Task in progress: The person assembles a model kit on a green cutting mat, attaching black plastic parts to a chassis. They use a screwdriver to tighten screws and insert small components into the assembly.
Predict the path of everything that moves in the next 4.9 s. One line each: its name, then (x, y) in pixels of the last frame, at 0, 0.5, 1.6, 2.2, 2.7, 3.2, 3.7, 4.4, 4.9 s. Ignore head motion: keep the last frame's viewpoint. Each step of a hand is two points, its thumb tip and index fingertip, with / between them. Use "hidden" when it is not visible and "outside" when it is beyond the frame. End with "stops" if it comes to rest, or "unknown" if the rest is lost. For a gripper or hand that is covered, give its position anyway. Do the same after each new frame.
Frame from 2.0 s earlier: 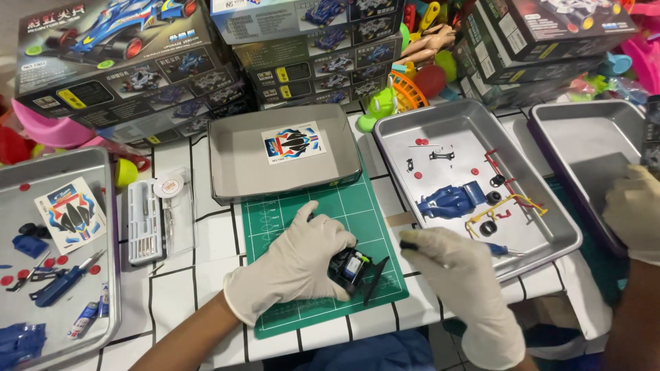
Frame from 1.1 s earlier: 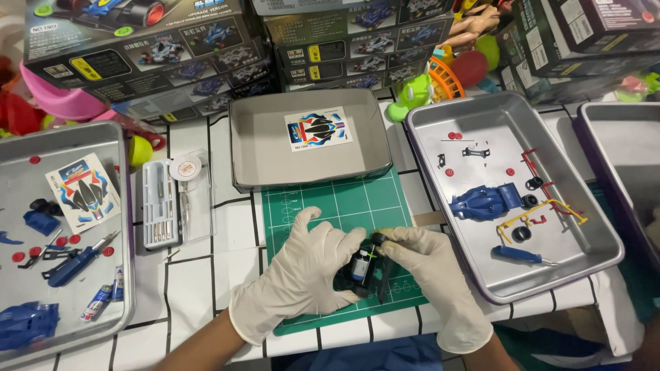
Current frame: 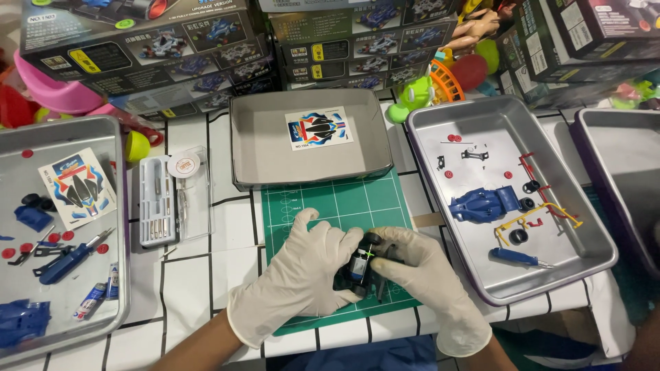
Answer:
black wheel with tire: (371, 238) (370, 236) (369, 239) (367, 239) (368, 244) (367, 247) (367, 248) (358, 238) (373, 246)
left hand: (363, 298)/(348, 236) (366, 303)/(351, 227) (365, 304)/(350, 230) (371, 306)/(347, 227) (356, 297)/(353, 226) (361, 300)/(354, 229) (362, 291)/(354, 228) (355, 302)/(342, 229) (357, 295)/(380, 234)
right hand: (374, 263)/(372, 236) (358, 302)/(362, 234) (359, 305)/(359, 242) (357, 306)/(355, 241) (359, 294)/(355, 234) (360, 294)/(354, 234) (359, 294)/(355, 236) (377, 297)/(386, 232) (552, 256)/(576, 226)

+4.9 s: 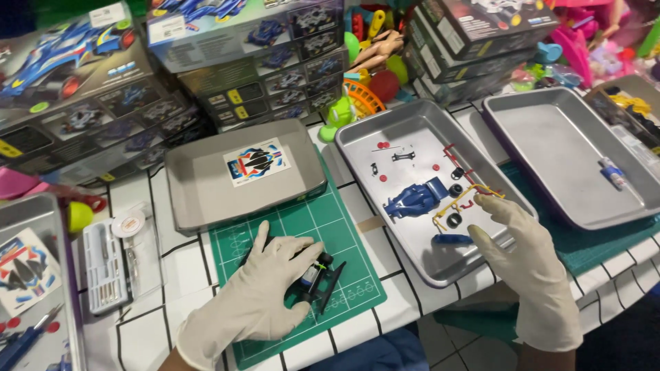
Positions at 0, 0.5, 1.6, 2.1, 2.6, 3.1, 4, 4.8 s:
black model car chassis: (307, 276) (290, 270) stops
black wheel with tire: (325, 259) (319, 279) stops
black rubber tire: (454, 220) (454, 220) (454, 220) (454, 220) (451, 215) (441, 257) (299, 322) (322, 331)
black wheel hub: (457, 173) (457, 173) (464, 172) hidden hidden hidden (312, 319) (328, 330)
left hand: (310, 307)/(322, 245) (297, 305)/(324, 253) (299, 338)/(291, 250) (267, 284)/(288, 257) (261, 315)/(275, 283) outside/(316, 332) (299, 331)/(296, 323) (317, 344)/(293, 331)
right hand: (472, 230)/(480, 200) (465, 240)/(459, 227) (453, 199)/(451, 191) (468, 172)/(468, 176) (452, 219)/(450, 206) (443, 274)/(439, 251) (313, 332)/(321, 321) (330, 342)/(335, 314)

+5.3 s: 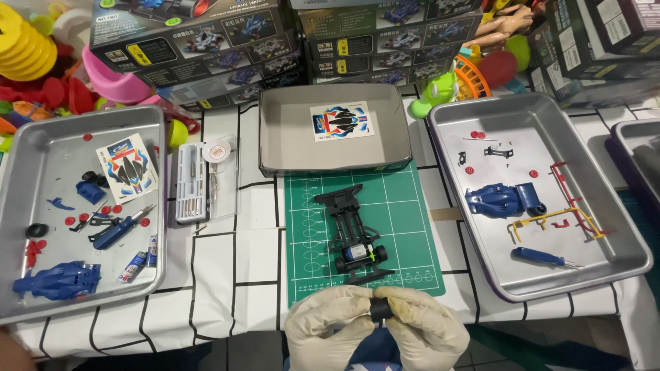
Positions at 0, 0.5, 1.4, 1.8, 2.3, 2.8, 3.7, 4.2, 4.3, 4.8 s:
black rubber tire: (379, 308) (374, 341) (353, 330) (368, 328) (384, 343) (401, 321) (360, 305) (399, 321) (451, 302) (500, 266)
black wheel hub: (386, 308) hidden hidden (369, 324) (385, 340) (401, 319) (362, 305) (400, 321) (411, 315) (460, 290)
left hand: (378, 317)/(374, 294) (382, 347)/(367, 329) (364, 331)/(346, 328) (373, 328)/(359, 321) (374, 350)/(361, 336) outside/(344, 362) (370, 321)/(331, 290) (381, 338)/(350, 284) (343, 312)/(348, 281) (339, 330)/(340, 271)
right hand: (386, 314)/(389, 303) (391, 335)/(368, 322) (391, 319)/(380, 329) (365, 341)/(369, 307) (388, 350)/(383, 318) (399, 322)/(399, 306) (385, 342)/(383, 282) (405, 325)/(421, 288) (457, 310)/(473, 270) (517, 260)/(491, 245)

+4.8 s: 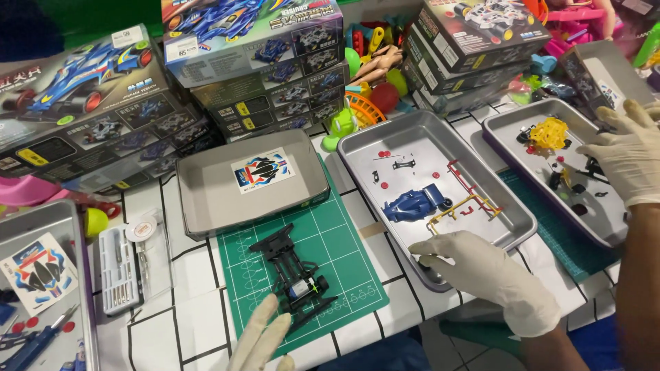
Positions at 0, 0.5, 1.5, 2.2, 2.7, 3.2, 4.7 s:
black model car chassis: (290, 274) (290, 274) (290, 274) (290, 274) (288, 290) stops
black wheel hub: (394, 297) (425, 269) stops
black plastic bracket: (403, 164) (400, 165) (303, 265) (286, 277) (291, 277) (295, 274) hidden
left hand: outside/(285, 315) (291, 324)/(280, 320) (284, 321)/(271, 298) (280, 287)/(277, 274) (278, 282)/(277, 287) (283, 289)/(293, 277) (289, 310)/(280, 268)
right hand: (430, 255)/(410, 248) (413, 164)/(416, 161) (300, 276)/(301, 267) (298, 277)/(293, 272) (301, 280)/(299, 282) (301, 280)/(297, 276) (305, 293)/(293, 280)

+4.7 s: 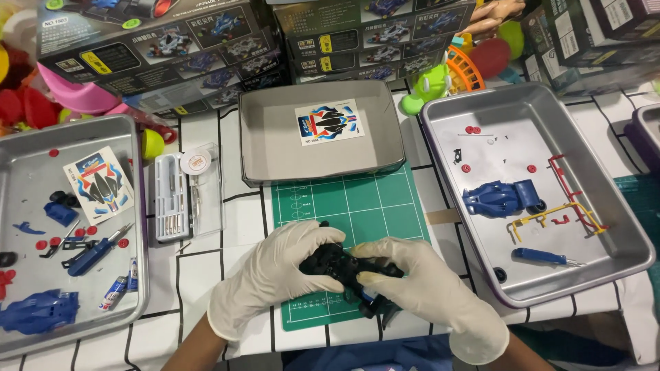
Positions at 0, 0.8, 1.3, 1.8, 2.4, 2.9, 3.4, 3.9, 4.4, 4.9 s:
black model car chassis: (349, 272) (340, 260) (335, 257) (333, 258) (338, 252) (337, 251) (340, 253) (345, 252) (354, 254) (362, 258)
black wheel with tire: hidden (381, 240) (382, 236) (382, 234) hidden hidden hidden (370, 231) (387, 245) (397, 255)
left hand: (345, 290)/(341, 241) (346, 271)/(319, 236) (345, 277)/(321, 236) (345, 276)/(322, 239) (342, 271)/(315, 228) (330, 270)/(318, 229) (331, 279)/(321, 214) (334, 271)/(335, 232) (343, 266)/(343, 217) (298, 228)/(299, 200)
right hand: (364, 275)/(351, 255) (366, 268)/(369, 256) (342, 267)/(345, 278) (343, 260)/(345, 268) (340, 262)/(343, 232) (331, 267)/(327, 233) (345, 276)/(347, 225) (377, 293)/(382, 228) (390, 312)/(413, 253) (396, 330)/(421, 255)

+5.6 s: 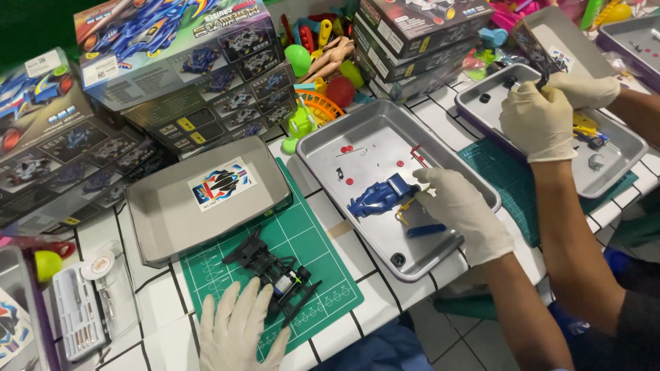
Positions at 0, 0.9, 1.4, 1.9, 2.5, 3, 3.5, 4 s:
black wheel with tire: (415, 191) (451, 196) (451, 214) (284, 338) (286, 338) (289, 327) stops
thin metal axle: (351, 151) (352, 144) hidden hidden (268, 359) (272, 347) (279, 338) (281, 338)
left hand: (293, 331)/(269, 285) (331, 155)/(339, 154) (340, 159)/(348, 155) (267, 359)/outside outside (267, 362)/(279, 361) (273, 355)/(273, 361) (274, 357)/(286, 345)
right hand: (424, 196)/(414, 175) (439, 202)/(452, 185) (455, 219)/(459, 200) (296, 342)/(289, 323) (289, 348)/(283, 327) (291, 339)/(287, 321) (284, 339)/(284, 324) (282, 342)/(284, 326)

